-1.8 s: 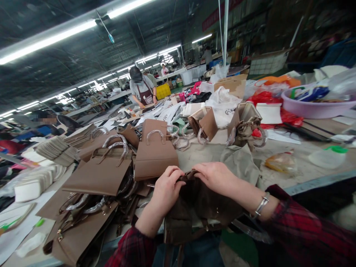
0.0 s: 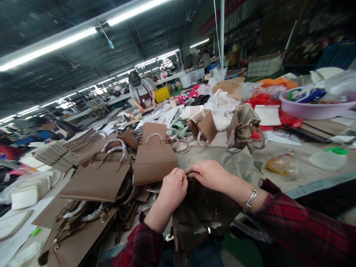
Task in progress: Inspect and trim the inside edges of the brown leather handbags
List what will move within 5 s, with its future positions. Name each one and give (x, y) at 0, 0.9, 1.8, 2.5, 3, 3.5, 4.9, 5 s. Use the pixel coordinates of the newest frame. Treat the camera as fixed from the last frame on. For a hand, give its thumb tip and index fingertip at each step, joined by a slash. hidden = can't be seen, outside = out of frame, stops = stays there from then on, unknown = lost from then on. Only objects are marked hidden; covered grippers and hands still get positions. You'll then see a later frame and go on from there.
right hand: (190, 174)/(189, 173) (192, 172)/(194, 175) (190, 176)/(191, 178) (189, 174)/(192, 176) (193, 175)/(192, 171) (190, 175)/(191, 176) (196, 173)/(189, 164) (194, 170)/(189, 167)

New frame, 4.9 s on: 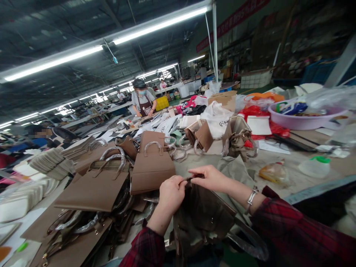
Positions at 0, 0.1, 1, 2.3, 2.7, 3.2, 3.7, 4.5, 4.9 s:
brown leather handbag: (202, 217) (203, 217) (204, 214) (206, 217) (204, 227) (207, 218) (200, 229) (207, 235) (207, 215)
gray-green cloth: (235, 171) (235, 171) (231, 182) (216, 188) (213, 200) (218, 186) (208, 207) (202, 206) (221, 193)
right hand: (193, 181)/(187, 172) (191, 178)/(186, 176) (231, 174)/(227, 169) (200, 167)/(198, 170) (191, 178)/(191, 182) (205, 165)/(208, 174) (191, 178)/(190, 179) (193, 177)/(188, 179) (202, 172)/(198, 172)

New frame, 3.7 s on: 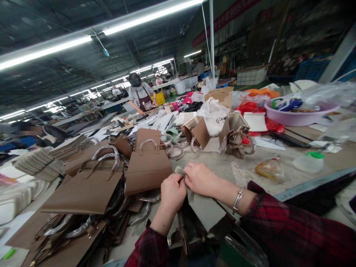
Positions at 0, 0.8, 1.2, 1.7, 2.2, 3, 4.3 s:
brown leather handbag: (197, 228) (204, 234) (204, 214) (205, 226) (204, 216) (204, 214) (194, 226)
gray-green cloth: (205, 206) (199, 205) (217, 191) (199, 197) (212, 178) hidden (198, 197)
left hand: (182, 180)/(185, 183) (181, 180)/(185, 181) (184, 179)/(186, 182) (182, 180)/(186, 181) (184, 179)/(186, 182) (184, 179)/(186, 182) (175, 194)/(172, 179)
right hand: (187, 177)/(187, 178) (190, 176)/(185, 178) (199, 170)/(195, 170) (189, 177)/(186, 180) (201, 162)/(201, 166) unknown

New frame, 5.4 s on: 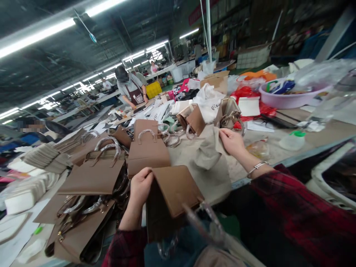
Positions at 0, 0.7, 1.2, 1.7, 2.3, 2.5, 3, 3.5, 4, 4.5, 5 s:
brown leather handbag: (170, 199) (161, 199) (187, 179) (185, 187) (182, 199) (182, 199) (186, 201) (187, 200) (189, 197) (189, 198) (187, 196)
gray-green cloth: (207, 159) (234, 154) stops
right hand: (216, 136)/(213, 137) (197, 200)/(185, 184) (203, 190)/(201, 170) (200, 227)/(199, 198) (179, 187)/(178, 189) (189, 185)/(191, 190) (188, 192)/(186, 194) (188, 185)/(191, 187) (191, 183)/(187, 183) (189, 184)/(184, 186) (190, 183)/(192, 186)

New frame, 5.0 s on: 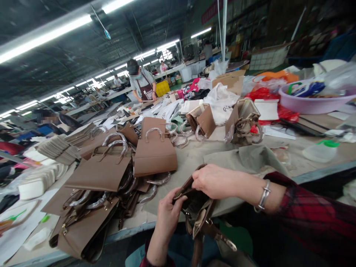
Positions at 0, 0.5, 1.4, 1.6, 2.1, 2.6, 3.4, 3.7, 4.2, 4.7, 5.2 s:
brown leather handbag: (197, 204) (198, 205) (200, 203) (199, 202) (202, 200) (206, 201) (206, 202) (206, 202) (207, 203) (209, 202) (207, 199)
left hand: (185, 198)/(186, 191) (182, 194)/(184, 189) (183, 191)/(185, 191) (183, 192)/(186, 192) (188, 181)/(185, 191) (190, 183)/(186, 195) (191, 184)/(188, 192) (197, 182)/(195, 177) (200, 176)/(195, 182) (205, 172)/(200, 174) (206, 170)/(201, 173)
right hand: (203, 190)/(203, 194) (196, 181)/(202, 182) (195, 175)/(202, 176) (196, 174)/(202, 176) (201, 173)/(205, 175) (203, 169)/(207, 170) (205, 169)/(208, 169) (204, 169)/(207, 169) (208, 168)/(209, 169) (212, 167)/(209, 165) (230, 187)/(227, 175)

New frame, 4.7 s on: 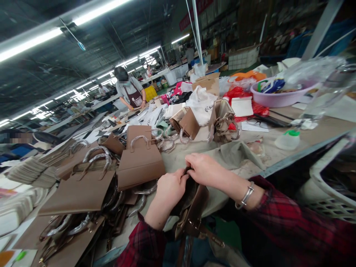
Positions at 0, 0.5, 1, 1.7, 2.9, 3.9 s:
brown leather handbag: (191, 204) (190, 202) (189, 214) (188, 200) (189, 195) (187, 190)
left hand: (185, 174)/(183, 177) (187, 173)/(183, 176) (182, 182)/(185, 179) (175, 177)/(174, 179) (177, 168)/(176, 172) (178, 162)/(177, 168)
right hand: (191, 169)/(189, 167) (208, 186)/(205, 174) (189, 177)/(191, 178) (180, 169)/(181, 169) (182, 162)/(183, 165) (190, 192)/(191, 162)

